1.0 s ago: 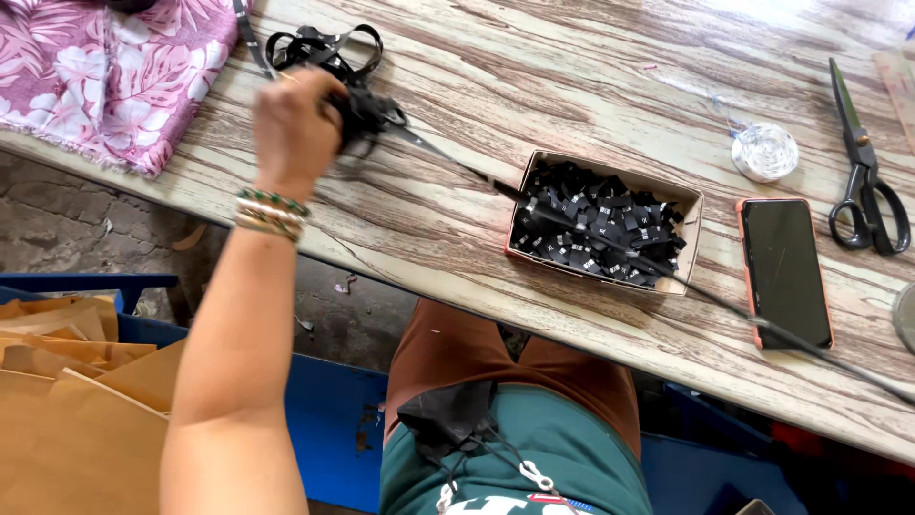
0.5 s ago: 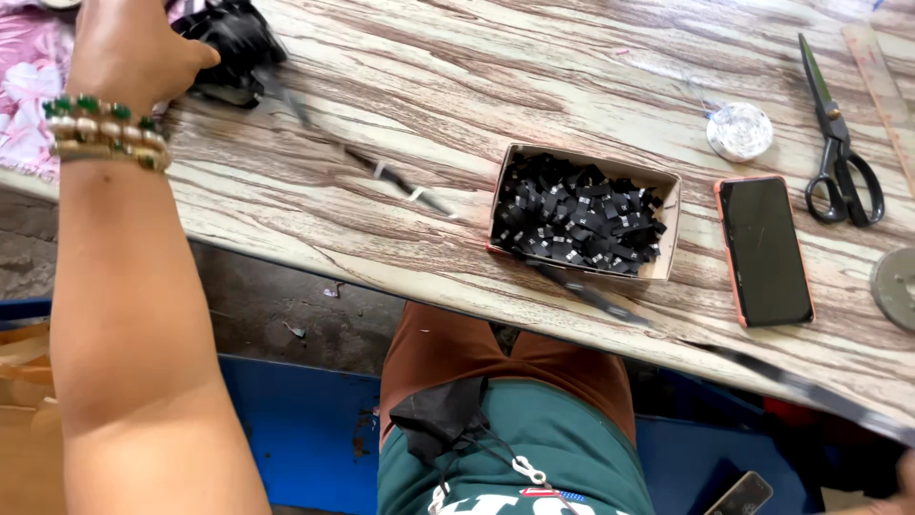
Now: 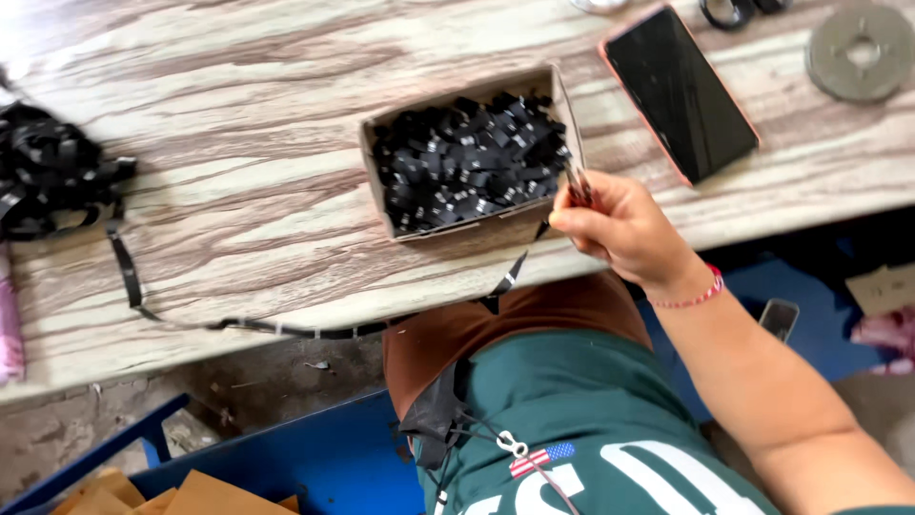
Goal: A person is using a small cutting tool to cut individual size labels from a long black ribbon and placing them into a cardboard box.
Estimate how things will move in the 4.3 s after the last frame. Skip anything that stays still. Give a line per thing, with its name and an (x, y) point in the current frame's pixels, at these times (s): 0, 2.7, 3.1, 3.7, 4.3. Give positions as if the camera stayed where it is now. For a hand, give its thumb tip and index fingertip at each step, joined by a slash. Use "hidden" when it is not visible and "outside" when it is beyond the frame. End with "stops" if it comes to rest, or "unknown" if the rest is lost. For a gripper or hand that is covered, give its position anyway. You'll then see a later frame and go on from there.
long black size-label ribbon: (46, 169) (73, 71) (5, 40) (17, 78) (5, 94)
small red thread snips: (578, 183) (583, 164) (592, 157) (552, 160) (538, 154)
right hand: (554, 216)/(560, 218) (556, 187)/(563, 187) (563, 184)/(569, 182) (518, 184)/(524, 185) (510, 176)/(516, 179)

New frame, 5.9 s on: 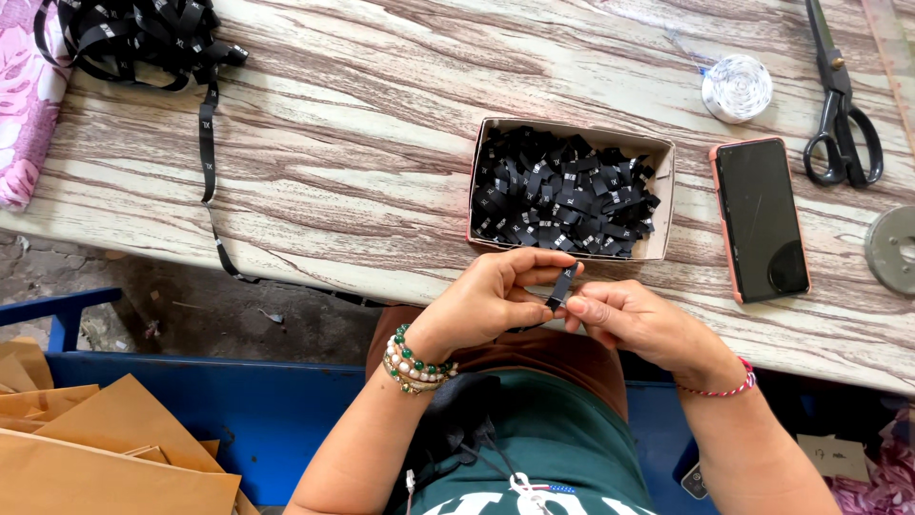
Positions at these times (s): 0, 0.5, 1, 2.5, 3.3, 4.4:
long black size-label ribbon: (136, 39) (131, 20) (138, 25) (138, 55) stops
small red thread snips: (572, 300) (578, 292) (607, 275) (583, 314) stops
left hand: (552, 317)/(575, 257) (551, 302)/(571, 233) (559, 291)/(588, 218) (561, 334)/(592, 274) stops
right hand: (569, 296)/(580, 336) (587, 286)/(580, 321) (577, 291)/(571, 277) (581, 296)/(613, 350) stops

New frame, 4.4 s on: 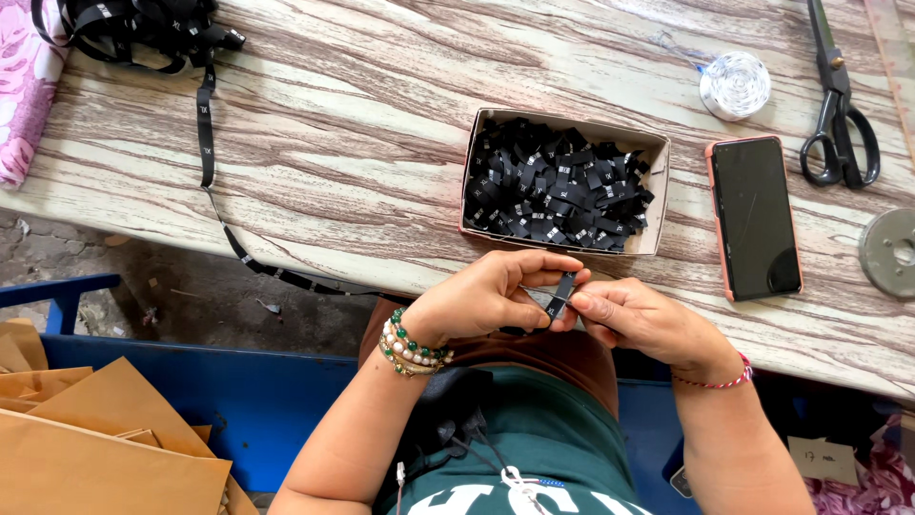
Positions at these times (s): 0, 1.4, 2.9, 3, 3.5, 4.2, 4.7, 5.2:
small red thread snips: (569, 300) (603, 271) (571, 302) (571, 304) (579, 293) (605, 276) (626, 254) (577, 205)
left hand: (546, 323)/(581, 264) (540, 285)/(572, 181) (555, 324)/(585, 268) (555, 323)/(585, 267) (561, 307)/(581, 223) (554, 292)/(578, 212) (550, 305)/(564, 288) (539, 303)/(563, 275)
right hand: (567, 285)/(599, 339) (590, 280)/(576, 277) (568, 288)/(598, 339) (568, 293)/(596, 339) (588, 288)/(585, 326) (570, 290)/(568, 279) (590, 260)/(591, 255) (551, 217)/(548, 216)

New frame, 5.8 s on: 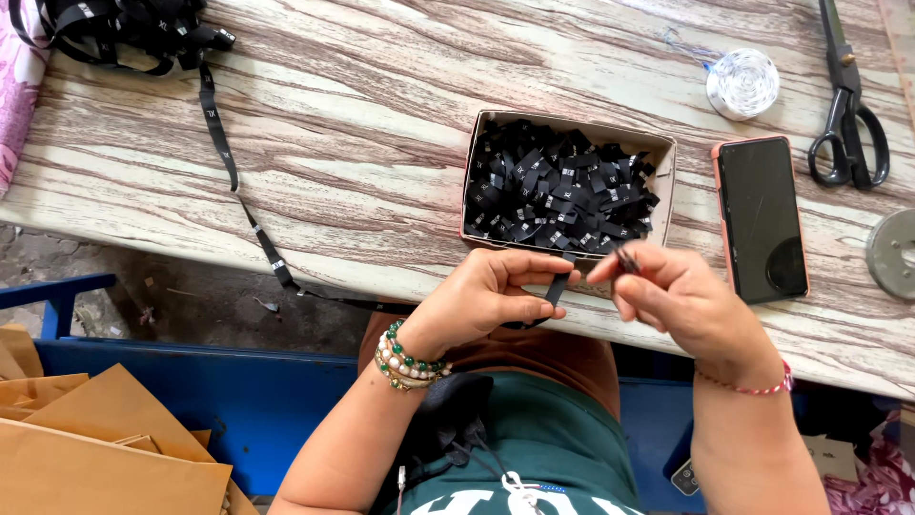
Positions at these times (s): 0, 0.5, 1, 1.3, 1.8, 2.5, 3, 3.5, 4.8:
small red thread snips: (626, 263) (580, 306) (573, 311) (568, 310) (580, 292) (612, 275) (638, 269) (591, 310) (581, 305)
left hand: (553, 315)/(574, 271) (556, 324)/(580, 261) (557, 325)/(584, 265) (557, 324)/(583, 264) (560, 307)/(580, 230) (566, 310)/(591, 238) (574, 322)/(591, 277) (566, 327)/(594, 270) (566, 324)/(594, 264)
right hand: (615, 280)/(590, 280) (584, 298)/(605, 348) (572, 306)/(599, 346) (568, 306)/(585, 342) (588, 293)/(591, 329) (580, 288)/(579, 284) (613, 280)/(608, 280) (596, 297)/(613, 355) (588, 296)/(589, 335)

